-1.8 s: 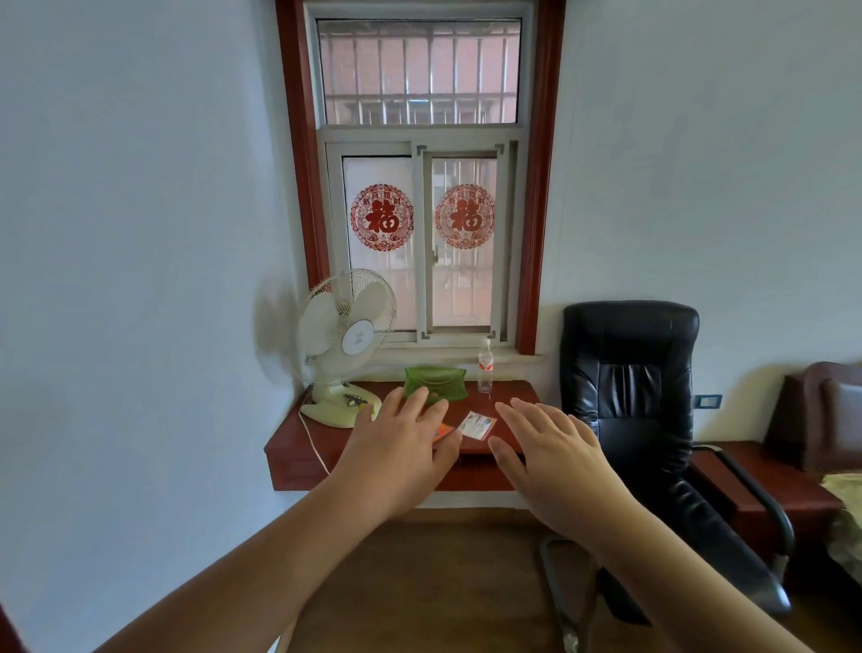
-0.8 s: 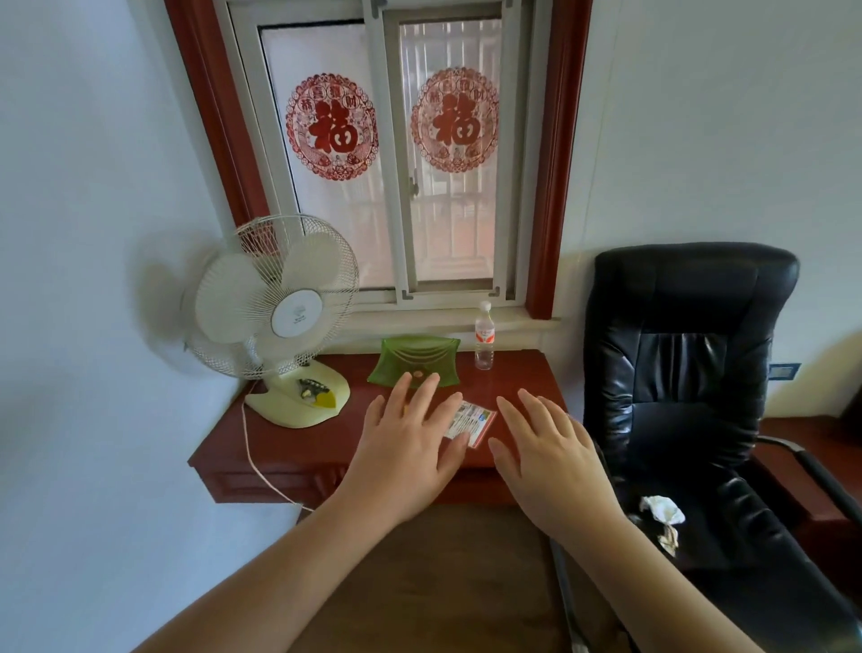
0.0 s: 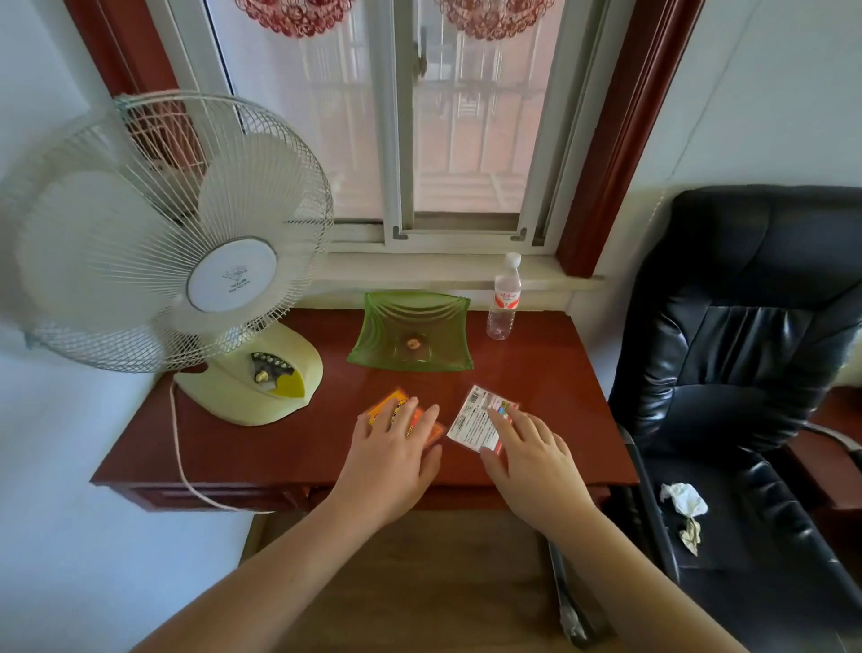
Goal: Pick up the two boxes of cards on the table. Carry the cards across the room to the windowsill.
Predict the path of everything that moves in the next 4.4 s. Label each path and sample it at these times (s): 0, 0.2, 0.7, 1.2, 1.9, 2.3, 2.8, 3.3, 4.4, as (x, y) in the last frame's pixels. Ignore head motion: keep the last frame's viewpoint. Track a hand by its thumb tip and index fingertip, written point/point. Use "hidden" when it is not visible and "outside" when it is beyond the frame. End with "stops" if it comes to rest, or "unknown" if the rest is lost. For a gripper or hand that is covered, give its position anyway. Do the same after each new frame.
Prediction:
orange printed packet: (400, 417) (400, 417) (400, 417) (399, 422) (395, 433) (396, 435) (394, 436) (402, 435) (567, 518)
white-backed printed packet: (482, 420) (482, 420) (482, 420) (482, 420) (478, 423) (477, 423) (488, 424) (472, 424) (676, 617)
left hand: (436, 444)/(432, 408) (430, 439)/(427, 408) (424, 428)/(416, 402) (416, 429)/(390, 419) (404, 431)/(361, 420) (404, 433)/(369, 426) (397, 432)/(374, 423) (398, 428)/(395, 424) (565, 503)/(567, 502)
right hand: (483, 444)/(492, 402) (475, 433)/(488, 388) (479, 424)/(505, 393) (487, 419)/(518, 418) (492, 421)/(502, 414) (494, 420)/(497, 416) (497, 420)/(501, 419) (480, 417)/(473, 421) (699, 619)/(682, 609)

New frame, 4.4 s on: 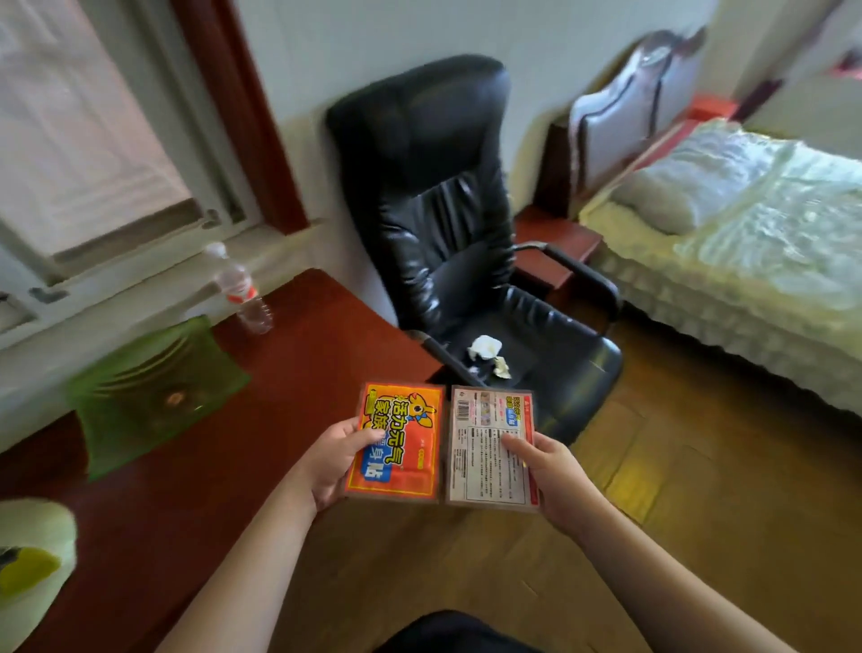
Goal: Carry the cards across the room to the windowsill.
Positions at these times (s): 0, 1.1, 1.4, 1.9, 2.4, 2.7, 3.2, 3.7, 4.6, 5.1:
orange printed packet: (397, 442) (745, 435) (790, 413) outside outside outside outside outside outside outside
white-backed printed packet: (492, 447) (851, 508) outside outside outside outside outside outside outside outside
left hand: (385, 434)/(390, 430) (741, 420)/(730, 423) (793, 401)/(779, 404) outside outside outside outside outside outside outside
right hand: (504, 435)/(494, 437) outside/(844, 503) outside outside outside outside outside outside outside outside

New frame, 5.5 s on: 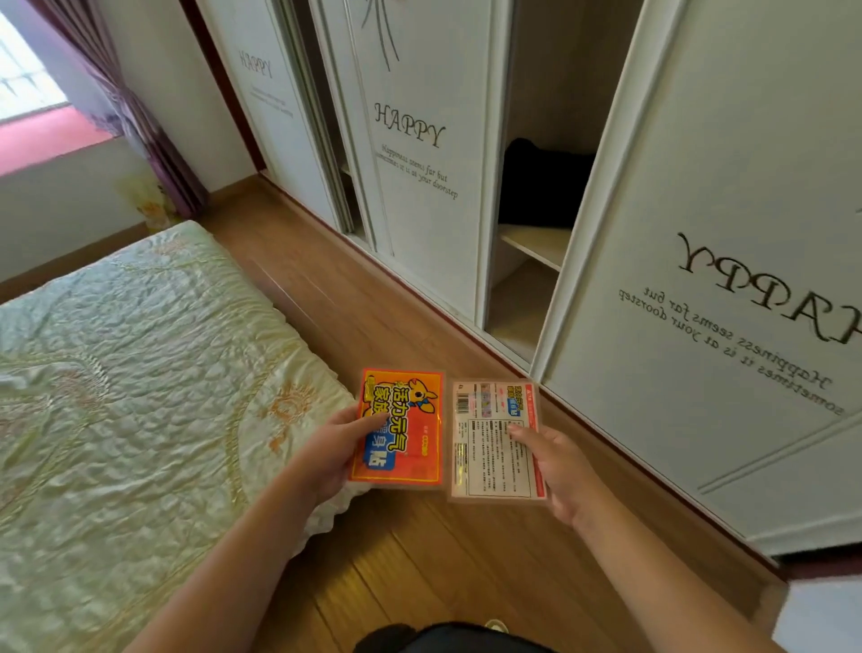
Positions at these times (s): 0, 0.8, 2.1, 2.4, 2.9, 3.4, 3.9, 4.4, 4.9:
orange printed packet: (400, 427) (343, 286) (316, 197) (281, 180) (263, 161) (244, 136) (197, 123) (188, 112) (177, 98)
white-backed printed packet: (497, 439) (413, 284) (360, 183) (322, 166) (300, 147) (277, 121) (229, 111) (220, 103) (206, 89)
left hand: (390, 421)/(394, 412) (332, 280)/(338, 280) (307, 194)/(308, 193) (271, 177)/(273, 176) (255, 158)/(258, 159) (235, 132)/(238, 135) (189, 121)/(192, 121) (182, 110)/(184, 111) (170, 94)/(172, 98)
right hand: (508, 428)/(495, 431) (418, 275)/(413, 283) (364, 172)/(359, 181) (325, 155)/(322, 165) (301, 139)/(299, 148) (277, 113)/(276, 122) (229, 104)/(229, 113) (220, 96)/(218, 103) (206, 83)/(205, 89)

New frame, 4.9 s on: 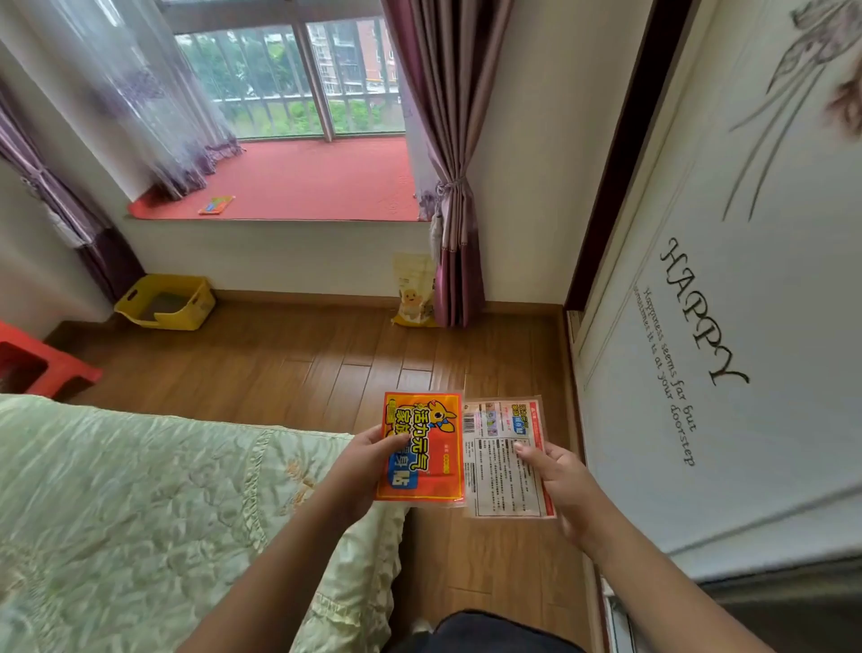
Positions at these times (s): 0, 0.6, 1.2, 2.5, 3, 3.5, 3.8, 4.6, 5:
orange printed packet: (422, 447) (375, 335) (381, 276) (283, 216) (254, 203) (213, 192) (172, 191) (129, 182) (128, 165)
white-backed printed packet: (506, 456) (440, 327) (440, 268) (331, 196) (293, 186) (251, 177) (210, 176) (165, 166) (165, 156)
left hand: (410, 437)/(414, 431) (365, 327)/(370, 329) (373, 267)/(376, 273) (275, 212)/(279, 215) (246, 199)/(250, 203) (204, 187)/(207, 192) (163, 187)/(166, 192) (120, 177)/(125, 183) (121, 161)/(125, 165)
right hand: (516, 445)/(504, 446) (445, 318)/(439, 322) (445, 258)/(439, 265) (333, 188)/(329, 195) (294, 179)/(291, 185) (251, 169)/(249, 175) (210, 168)/(208, 175) (164, 158)/(165, 165) (165, 148)/(165, 155)

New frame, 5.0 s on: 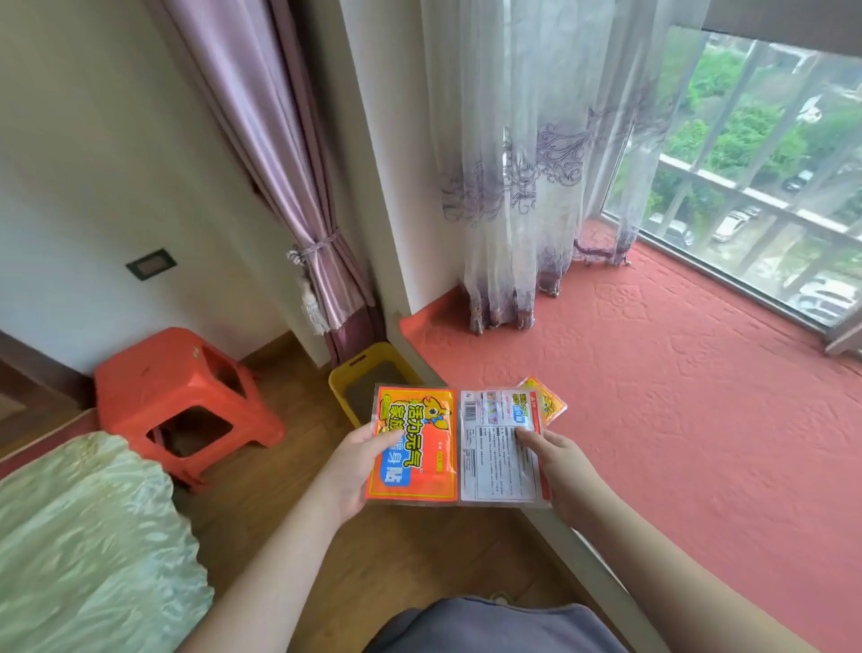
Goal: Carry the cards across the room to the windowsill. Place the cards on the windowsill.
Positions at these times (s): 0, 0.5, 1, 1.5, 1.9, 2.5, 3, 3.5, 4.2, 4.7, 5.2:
orange printed packet: (412, 444) (428, 359) (465, 324) (520, 346) (520, 354) (534, 367) (525, 405) (529, 408) (529, 409) (527, 405) (529, 397)
white-backed printed packet: (501, 446) (493, 370) (518, 356) (565, 377) (563, 381) (569, 374) hidden hidden hidden hidden hidden
left hand: (404, 433)/(409, 428) (419, 339)/(427, 347) (464, 307)/(471, 317) (520, 329)/(523, 341) (520, 338)/(522, 349) (530, 350)/(539, 357) (518, 383)/(519, 384) (519, 383)/(521, 385) (519, 389)/(518, 384) (519, 390)/(518, 381) (524, 380)/(521, 373)
right hand: (515, 429)/(503, 434) (501, 356)/(493, 363) (531, 350)/(519, 349) (579, 372)/(564, 370) (573, 375)/(560, 370) (557, 370)/(541, 369) (547, 419)/(546, 421) (551, 424)/(549, 425) (542, 418)/(552, 430) (533, 412)/(550, 429) (546, 406)/(561, 420)

